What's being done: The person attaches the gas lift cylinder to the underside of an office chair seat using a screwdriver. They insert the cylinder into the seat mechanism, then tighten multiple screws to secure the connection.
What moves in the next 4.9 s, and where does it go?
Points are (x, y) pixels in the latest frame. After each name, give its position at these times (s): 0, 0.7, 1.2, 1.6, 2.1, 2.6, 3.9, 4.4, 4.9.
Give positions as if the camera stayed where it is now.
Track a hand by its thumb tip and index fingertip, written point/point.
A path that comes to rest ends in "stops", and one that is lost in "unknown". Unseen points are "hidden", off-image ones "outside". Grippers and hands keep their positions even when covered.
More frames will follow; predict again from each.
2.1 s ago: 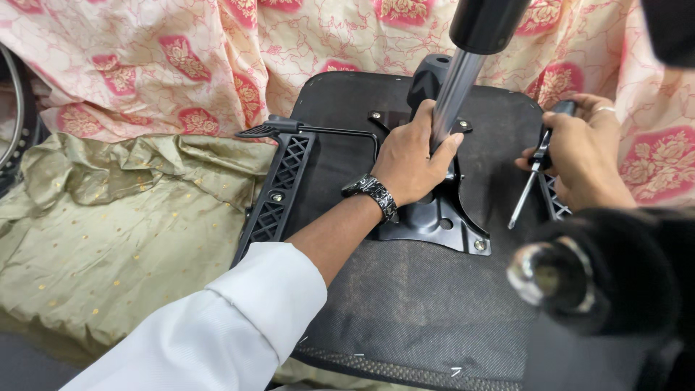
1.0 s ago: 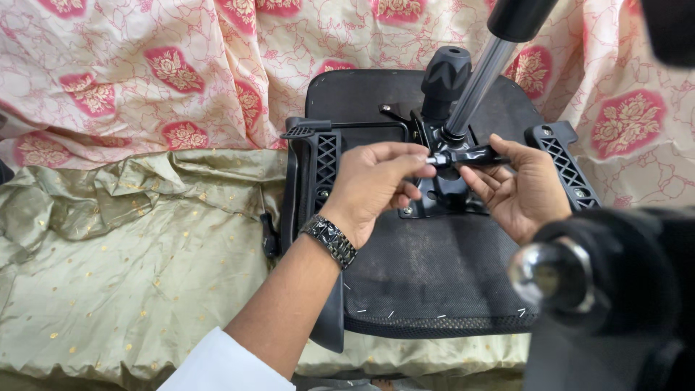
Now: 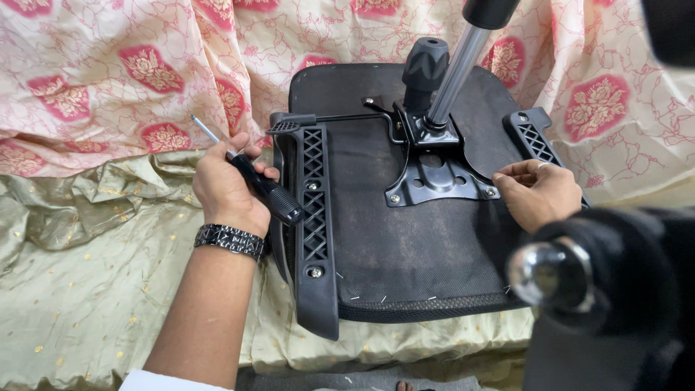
black-handled screwdriver: (245, 168) (270, 219) (345, 203) (361, 192) (389, 206) (399, 175) (528, 155) (516, 133) (521, 111)
left hand: (227, 141)/(241, 138) (262, 180)/(260, 191) (354, 163)/(347, 163) (384, 167)/(379, 159) (412, 195)/(420, 188) (389, 189)/(393, 201) (487, 139)/(494, 144) (475, 127)/(478, 131) (512, 155)/(496, 127)
right hand: (498, 179)/(504, 175) (490, 183)/(490, 167) (494, 180)/(491, 168) (477, 177)/(482, 165) (425, 158)/(416, 172) (449, 128)/(439, 134) (537, 161)/(528, 152) (547, 127)/(567, 115) (565, 95)/(581, 105)

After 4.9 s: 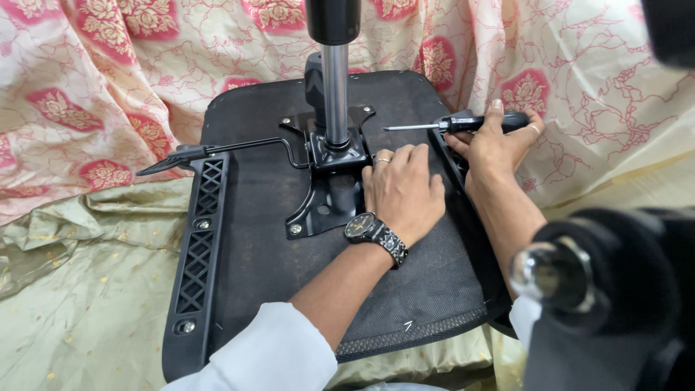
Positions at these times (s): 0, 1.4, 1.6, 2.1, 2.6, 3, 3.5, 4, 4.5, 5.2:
black-handled screwdriver: (456, 124) (437, 121) (437, 121) (440, 119) (437, 115) (437, 116) (438, 113) (439, 113) (437, 114) (434, 115)
left hand: (436, 178)/(418, 148) (450, 180)/(398, 144) (450, 180)/(398, 144) (450, 178)/(398, 143) (446, 172)/(395, 140) (446, 171)/(399, 139) (445, 166)/(401, 137) (447, 166)/(407, 138) stops
right hand: (496, 104)/(519, 112) (466, 91)/(495, 99) (467, 91)/(494, 99) (470, 97)/(494, 96) (466, 94)/(496, 93) (466, 96)/(499, 92) (464, 96)/(499, 89) (461, 94)/(498, 87) (471, 91)/(504, 82) (458, 101)/(494, 91)

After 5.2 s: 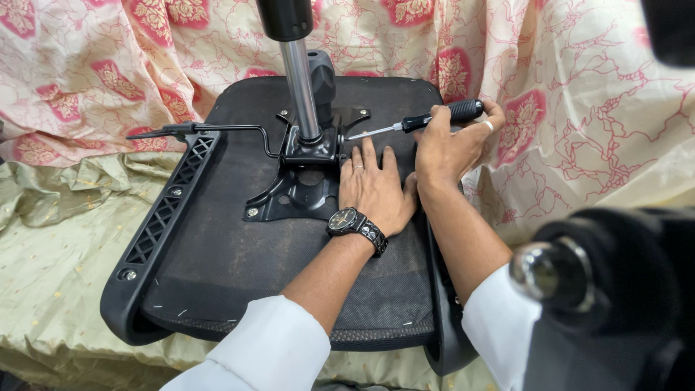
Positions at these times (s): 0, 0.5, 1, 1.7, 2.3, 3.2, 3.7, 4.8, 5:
right hand: (440, 112)/(483, 106) (442, 100)/(496, 90) (448, 113)/(485, 102) (439, 111)/(487, 101) (439, 107)/(485, 101) (438, 109)/(487, 103) (441, 105)/(491, 95) stops

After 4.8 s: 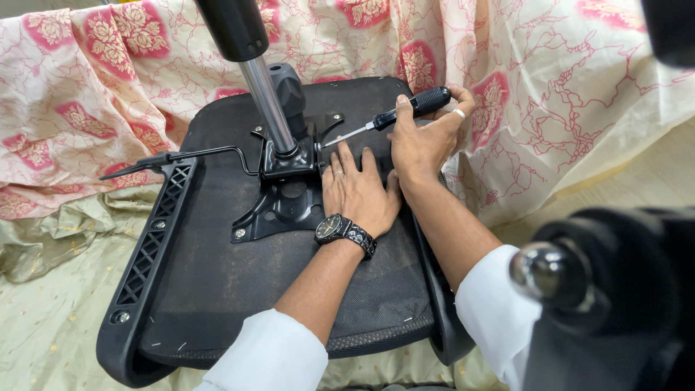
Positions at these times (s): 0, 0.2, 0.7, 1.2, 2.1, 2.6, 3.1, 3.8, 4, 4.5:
left hand: (395, 176)/(361, 148) (394, 176)/(360, 148) (394, 176)/(360, 148) (392, 175)/(359, 149) (392, 176)/(358, 149) (391, 176)/(356, 148) (391, 175)/(354, 148) (390, 177)/(353, 151) (391, 177)/(356, 151) (391, 172)/(345, 136)

